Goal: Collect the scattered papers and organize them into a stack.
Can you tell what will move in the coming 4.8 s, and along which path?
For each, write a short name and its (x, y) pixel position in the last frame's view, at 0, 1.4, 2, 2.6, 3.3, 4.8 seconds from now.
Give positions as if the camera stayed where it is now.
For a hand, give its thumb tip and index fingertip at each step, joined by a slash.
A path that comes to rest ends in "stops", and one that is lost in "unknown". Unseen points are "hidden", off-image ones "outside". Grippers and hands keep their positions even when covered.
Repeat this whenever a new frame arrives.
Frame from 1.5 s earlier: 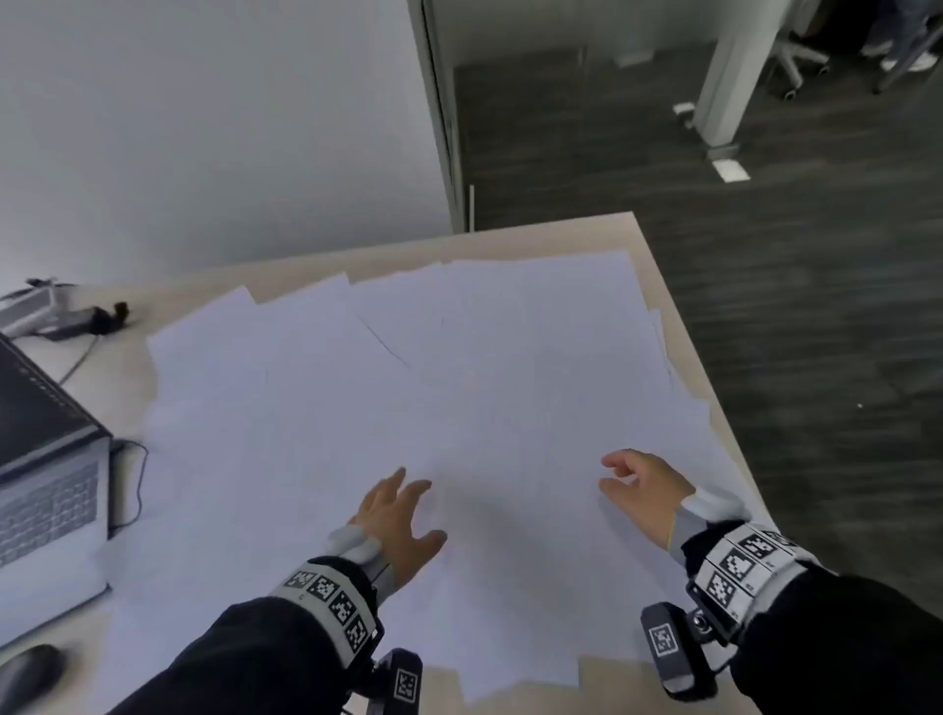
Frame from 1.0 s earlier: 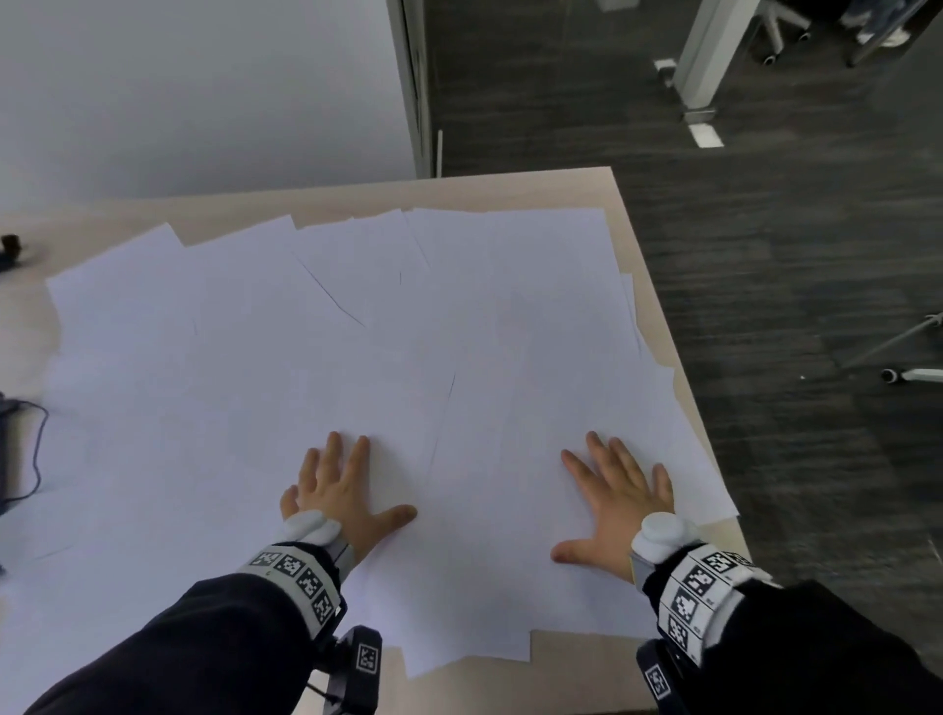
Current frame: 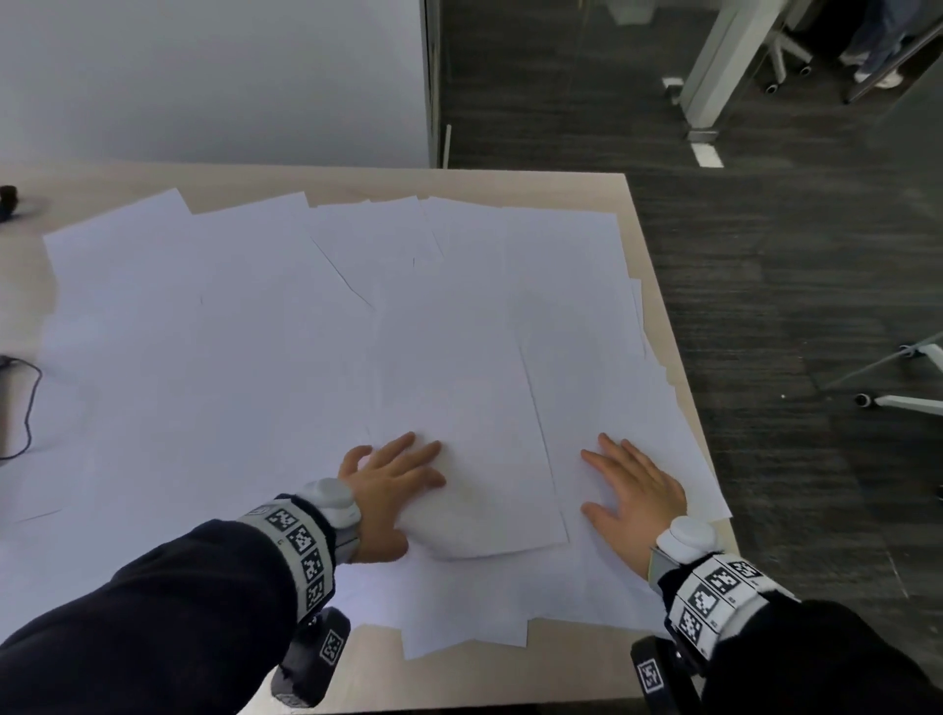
stack of white paper: (460, 447) (643, 477) (682, 472) (692, 491) (612, 498) (491, 441)
white paper sheet: hidden (476, 438) (466, 466) (456, 481) (484, 464) hidden
left hand: (397, 532)/(445, 476) (504, 505)/(469, 402) (519, 522)/(488, 433) (522, 547)/(479, 433) (540, 509)/(512, 428) (355, 473)/(312, 418)
right hand: (585, 498)/(583, 445) (702, 484)/(698, 470) (736, 474)/(731, 459) (750, 499)/(743, 483) (663, 485)/(653, 471) (535, 431)/(528, 417)

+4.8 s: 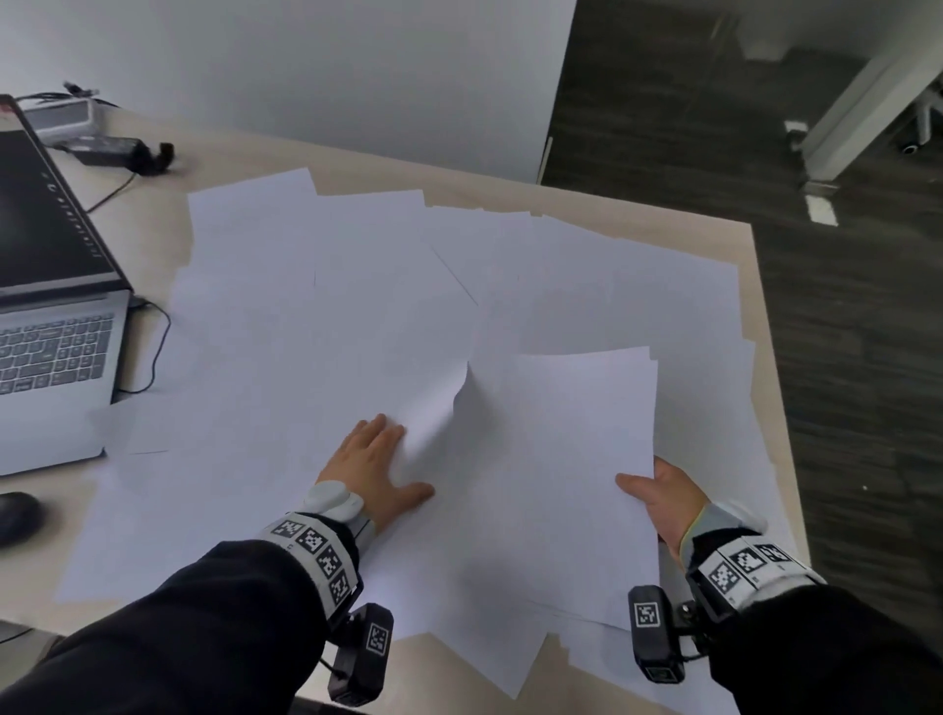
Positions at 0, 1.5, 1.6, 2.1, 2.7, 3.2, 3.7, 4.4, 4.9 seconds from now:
stack of white paper: (567, 479) (529, 481) (544, 476) (705, 479) (756, 535) (762, 545) (771, 556) (720, 577) (772, 591)
white paper sheet: (383, 450) (515, 473) (533, 471) hidden hidden hidden hidden hidden hidden
white paper sheet: hidden hidden hidden hidden (641, 358) (604, 375) (589, 380) (680, 506) hidden
left hand: (433, 482)/(398, 417) (545, 488)/(543, 414) (546, 479)/(546, 408) (511, 456)/(491, 410) (647, 438)/(661, 375) (627, 443)/(585, 396) (615, 438)/(577, 372) (682, 608)/(654, 513) (595, 580)/(601, 484)
right hand: (617, 480)/(611, 463) (551, 473)/(549, 456) (572, 474)/(570, 459) (754, 496)/(756, 480) (817, 568)/(820, 549) (814, 566)/(816, 550) (823, 580)/(824, 563) (793, 540)/(768, 550) (846, 648)/(833, 617)

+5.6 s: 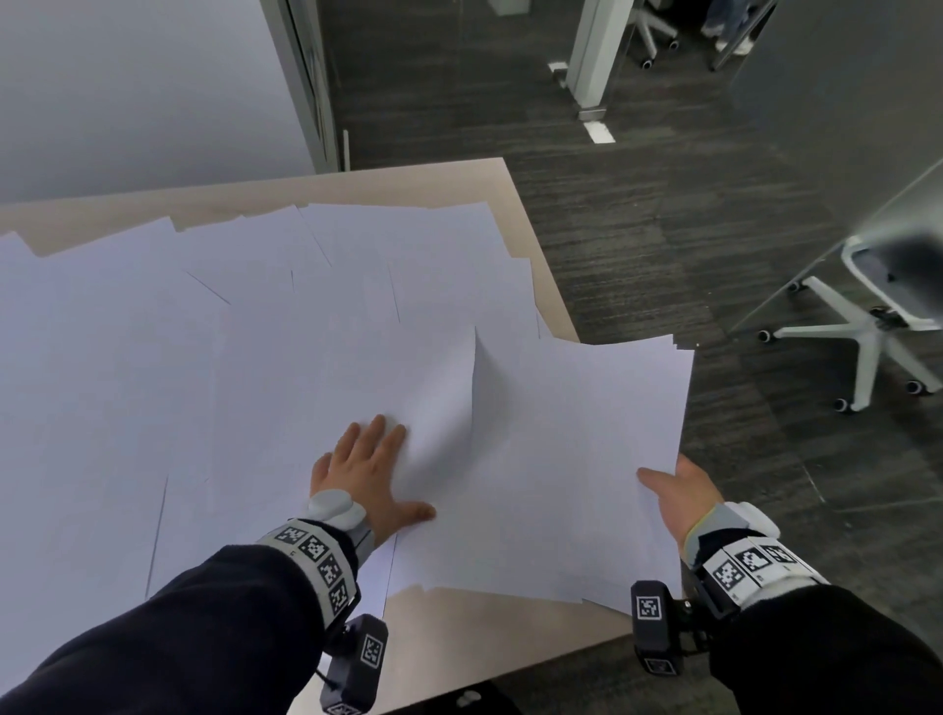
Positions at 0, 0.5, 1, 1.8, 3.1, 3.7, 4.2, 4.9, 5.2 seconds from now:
stack of white paper: (586, 464) (543, 462) (520, 445) (515, 461) (524, 442) (488, 438) (465, 451) (450, 341) (462, 368)
white paper sheet: (398, 427) (471, 421) hidden hidden hidden hidden hidden hidden hidden
white paper sheet: hidden (301, 398) (298, 397) (421, 411) hidden hidden hidden hidden hidden
white paper sheet: hidden hidden hidden hidden (307, 468) (322, 434) (443, 447) hidden hidden
left hand: (434, 503)/(397, 419) (501, 494)/(467, 415) (386, 459)/(309, 396) (465, 493)/(440, 425) (402, 543)/(353, 431) (372, 453)/(336, 410) (458, 491)/(439, 419) (371, 361)/(368, 328) (387, 391)/(390, 362)
right hand: (640, 475)/(635, 455) (579, 415)/(569, 424) (570, 455)/(565, 437) (555, 444)/(546, 440) (581, 455)/(570, 442) (551, 443)/(540, 431) (513, 454)/(507, 438) (513, 383)/(512, 359) (510, 402)/(516, 381)

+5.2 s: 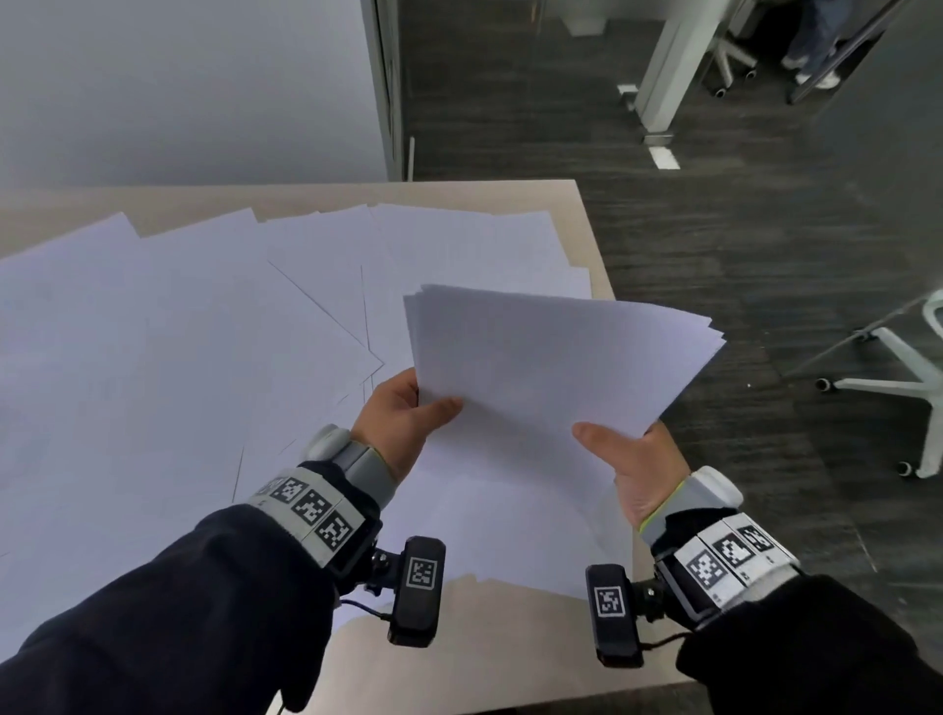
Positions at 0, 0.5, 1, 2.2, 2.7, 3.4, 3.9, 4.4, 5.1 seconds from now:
stack of white paper: (533, 391) (524, 402) (442, 429) (376, 442) (399, 458) (394, 444) (414, 412) (413, 412) (401, 405)
white paper sheet: hidden hidden (590, 433) (607, 506) (425, 492) (384, 450) hidden hidden hidden
white paper sheet: hidden hidden hidden (500, 337) (500, 337) (500, 337) (561, 325) (577, 316) (404, 373)
left hand: (459, 404)/(463, 376) (448, 443)/(448, 434) (380, 458)/(382, 459) (316, 463)/(323, 456) (353, 471)/(355, 468) (343, 468)/(341, 457) (356, 432)/(357, 436) (357, 430)/(354, 437) (336, 391)/(351, 443)
right hand: (576, 430)/(586, 410) (564, 429)/(563, 416) (514, 444)/(513, 455) (562, 547)/(577, 557) (444, 569)/(456, 548) (384, 502)/(408, 463) (578, 419)/(603, 387) (580, 408)/(602, 376) (384, 469)/(409, 439)

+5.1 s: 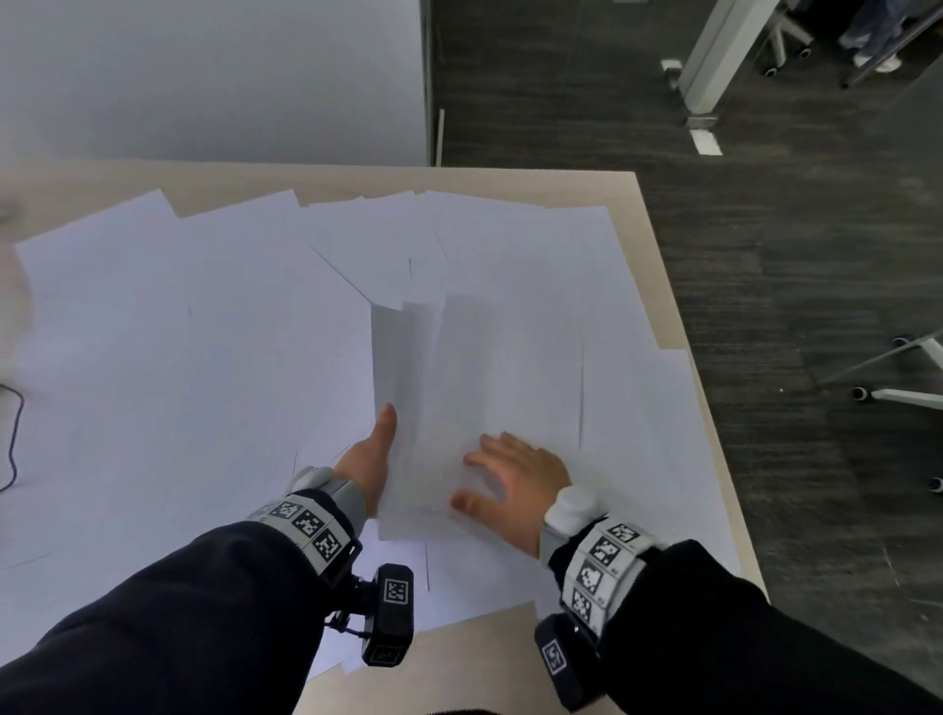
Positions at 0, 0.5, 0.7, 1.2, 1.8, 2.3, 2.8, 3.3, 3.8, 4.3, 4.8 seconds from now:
stack of white paper: (460, 420) (459, 450) (464, 468) (502, 388) (499, 423) (517, 430) (500, 458) (522, 446) (637, 470) (709, 533) (733, 493)
white paper sheet: (648, 472) (648, 472) (648, 472) (648, 472) (648, 472) (648, 472) (640, 492) (670, 501) (741, 527) hidden hidden
left hand: (391, 401)/(405, 455) (400, 479)/(402, 465) (419, 474)/(412, 472) (435, 443)/(435, 450) (434, 462)/(435, 432) (459, 475)/(447, 467) (443, 462)/(444, 466) (466, 455)/(466, 462) (584, 473)/(581, 479) (657, 521)/(646, 517) (664, 454)/(617, 433)
right hand: (450, 495)/(464, 453) (540, 456)/(552, 433) (544, 460)/(553, 441) (558, 437)/(561, 408) (552, 461)/(566, 449) (550, 466)/(568, 451) (647, 484)/(665, 473) (723, 531)/(734, 529) (788, 580)/(772, 562) (742, 583)/(743, 565) (792, 564)/(794, 535)

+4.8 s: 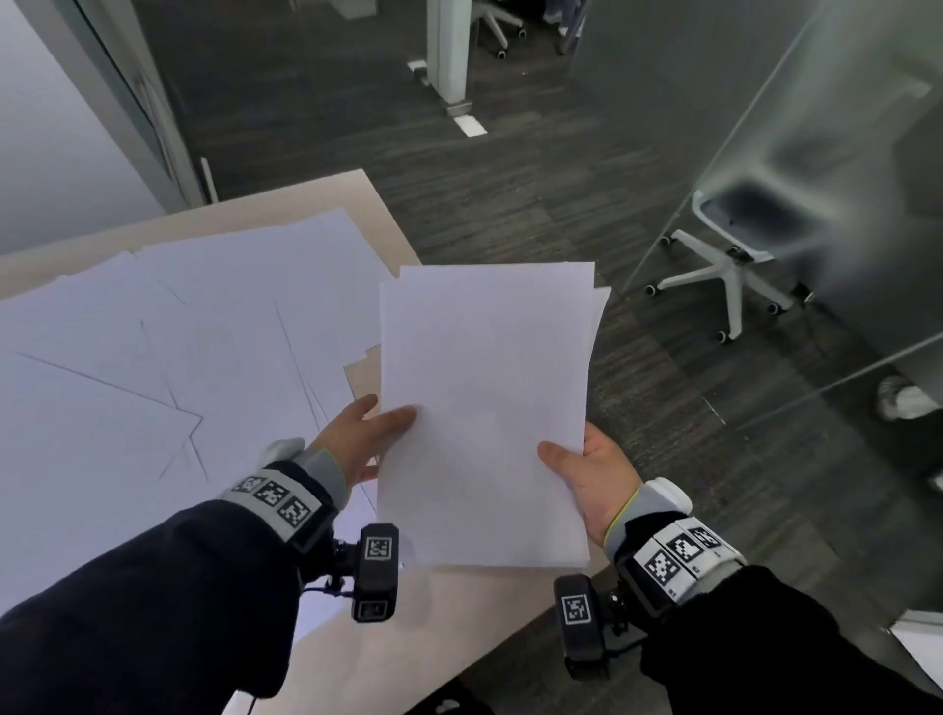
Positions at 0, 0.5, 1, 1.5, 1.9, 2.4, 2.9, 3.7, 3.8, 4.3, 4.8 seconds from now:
stack of white paper: (483, 413) (444, 383) (425, 405) (483, 352) (473, 390) (459, 379) (483, 417) (462, 374) (466, 378) (430, 388) (450, 405)
left hand: (415, 406)/(392, 404) (371, 400)/(380, 372) (372, 389)/(372, 340) (384, 363)/(377, 323) (400, 391)/(402, 343) (377, 382)/(392, 386) (364, 494)/(310, 439) (313, 506)/(247, 443) (312, 507)/(247, 444) (319, 504)/(264, 439) (398, 527)/(337, 430)
right hand: (535, 448)/(531, 425) (517, 437)/(511, 446) (507, 430)/(479, 420) (520, 416)/(524, 396) (512, 435)/(512, 401) (510, 425)/(508, 410) (536, 449)/(526, 438) (507, 419)/(503, 407) (512, 417)/(510, 407) (478, 427)/(471, 411) (487, 453)/(484, 435)

